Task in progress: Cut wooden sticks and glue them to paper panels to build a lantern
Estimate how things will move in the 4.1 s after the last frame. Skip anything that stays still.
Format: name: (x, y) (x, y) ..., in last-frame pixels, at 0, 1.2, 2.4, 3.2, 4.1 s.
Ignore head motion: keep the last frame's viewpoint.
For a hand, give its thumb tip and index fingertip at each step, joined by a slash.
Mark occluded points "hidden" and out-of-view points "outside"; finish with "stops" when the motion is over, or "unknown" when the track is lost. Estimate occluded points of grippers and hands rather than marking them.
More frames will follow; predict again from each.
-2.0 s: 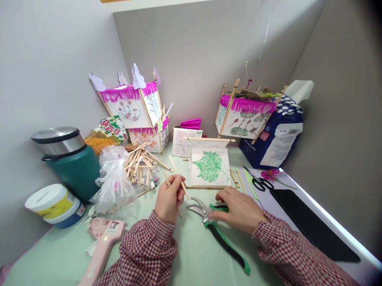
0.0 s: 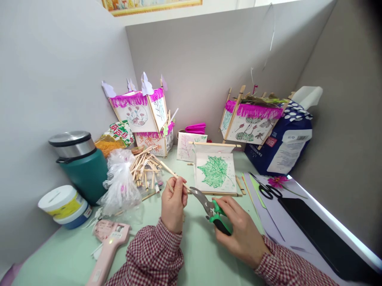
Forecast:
pair of wooden sticks: (178, 180) (178, 184) (180, 189) stops
right hand: (221, 226)/(211, 201) (222, 227)/(212, 204) (223, 223)/(214, 199) (223, 224)/(213, 201) (223, 230)/(213, 215)

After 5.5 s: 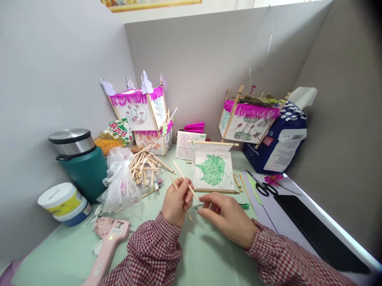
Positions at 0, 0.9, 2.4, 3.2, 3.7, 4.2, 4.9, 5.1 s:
pair of wooden sticks: (184, 187) (195, 190) (196, 198) (199, 199) (200, 199) (199, 199) (192, 199) (190, 195)
left hand: (191, 178)/(191, 186) (201, 184)/(199, 191) (200, 186)/(203, 182) (202, 185)/(208, 183) (203, 186)/(209, 183) (201, 184)/(207, 186) (189, 180)/(191, 181) (185, 178)/(187, 176)
right hand: (202, 209)/(202, 206) (204, 198)/(202, 202) (201, 211)/(200, 214) (201, 210)/(198, 215) (199, 210)/(200, 218) (198, 211)/(200, 216) (203, 207)/(200, 212) (199, 214)/(203, 219)

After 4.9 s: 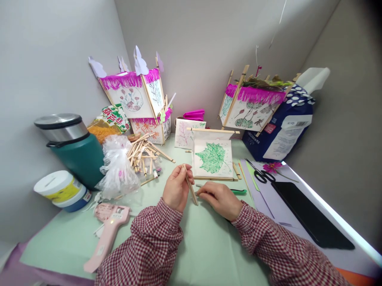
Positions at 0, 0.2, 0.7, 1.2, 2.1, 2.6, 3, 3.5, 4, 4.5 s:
green-handled pruning shears: (233, 191) (233, 191) (233, 191) (233, 191) (233, 191) (233, 191) (233, 191) (217, 208) (218, 206) (214, 196)
pair of wooden sticks: (190, 186) (189, 182) (190, 174) (194, 182) (195, 183) (193, 183) (196, 183) (189, 181) (183, 178) (182, 174)
left hand: (188, 167)/(190, 168) (183, 165)/(185, 163) (194, 170)/(197, 175) (198, 174)/(199, 180) (199, 176)/(200, 181) (197, 173)/(197, 177) (199, 175)/(200, 179) (189, 169)/(191, 172) (183, 165)/(184, 169) (182, 164)/(182, 170)
right hand: (201, 193)/(199, 197) (197, 200)/(201, 204) (199, 192)/(200, 196) (200, 196)/(201, 206) (201, 197)/(202, 204) (200, 195)/(199, 203) (200, 196)/(199, 202) (212, 191)/(211, 197) (229, 216)/(219, 191) (219, 207)/(209, 188)

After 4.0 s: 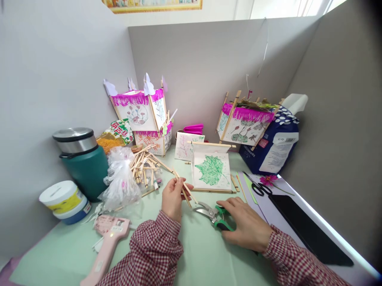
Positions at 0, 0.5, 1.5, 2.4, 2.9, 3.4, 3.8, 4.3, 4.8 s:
green-handled pruning shears: (218, 218) (214, 208) (225, 196) (226, 199) (226, 198) (226, 197) (230, 196) stops
pair of wooden sticks: (184, 189) (183, 186) (198, 197) (200, 199) (202, 199) (201, 200) (202, 198) stops
left hand: (185, 177)/(185, 181) (184, 176)/(183, 182) (204, 188)/(205, 186) (204, 185)/(210, 183) (206, 186)/(211, 182) (202, 184)/(212, 185) (205, 185)/(211, 189) (206, 185)/(212, 194) (206, 185)/(208, 196)
right hand: (229, 229)/(218, 203) (219, 219)/(209, 200) (223, 206)/(217, 189) (223, 207)/(217, 189) (223, 205)/(217, 189) (223, 207)/(217, 190) (236, 208)/(224, 189) (237, 203)/(225, 189) (237, 202)/(228, 194)

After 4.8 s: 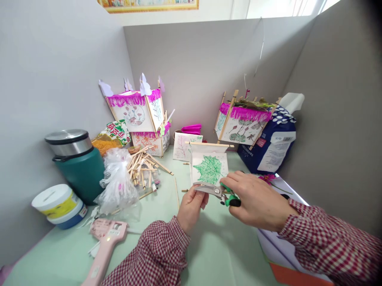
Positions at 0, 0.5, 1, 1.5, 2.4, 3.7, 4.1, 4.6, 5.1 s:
green-handled pruning shears: (227, 195) (226, 195) (227, 193) (229, 195) (236, 210) stops
pair of wooden sticks: (200, 197) (199, 198) (200, 196) (200, 197) (197, 198) (203, 206) stops
left hand: (204, 187)/(207, 197) (203, 187)/(205, 198) (204, 186)/(207, 198) (206, 187)/(208, 200) (192, 180)/(195, 182) (208, 192)/(211, 189) (208, 192)/(211, 189) (208, 192)/(211, 192) (206, 192)/(208, 191)
right hand: (235, 203)/(227, 194) (234, 202)/(231, 198) (236, 201)/(228, 193) (240, 203)/(233, 197) (204, 218)/(207, 221) (200, 204)/(199, 211) (200, 202)/(198, 211) (215, 189)/(209, 188) (217, 187)/(216, 192)

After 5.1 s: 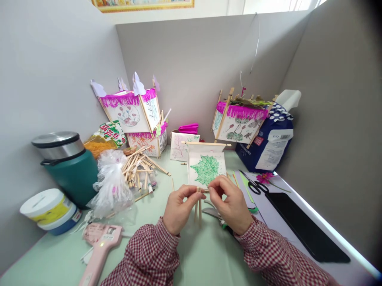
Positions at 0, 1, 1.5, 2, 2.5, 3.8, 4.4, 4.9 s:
pair of wooden sticks: (198, 207) (193, 198) (195, 199) (196, 197) (197, 197) (195, 199) (201, 196) (198, 198)
left hand: (202, 193)/(204, 192) (186, 181)/(194, 181) (191, 185)/(195, 184) (193, 186)/(192, 188) (194, 188)/(190, 190) (192, 184)/(192, 189) (195, 192)/(193, 202) unknown
right hand: (213, 188)/(212, 193) (194, 207)/(195, 216) (195, 206)/(197, 216) (197, 204)/(205, 214) (197, 206)/(207, 216) (195, 206)/(202, 216) (199, 202)/(204, 214) (198, 205)/(206, 217)

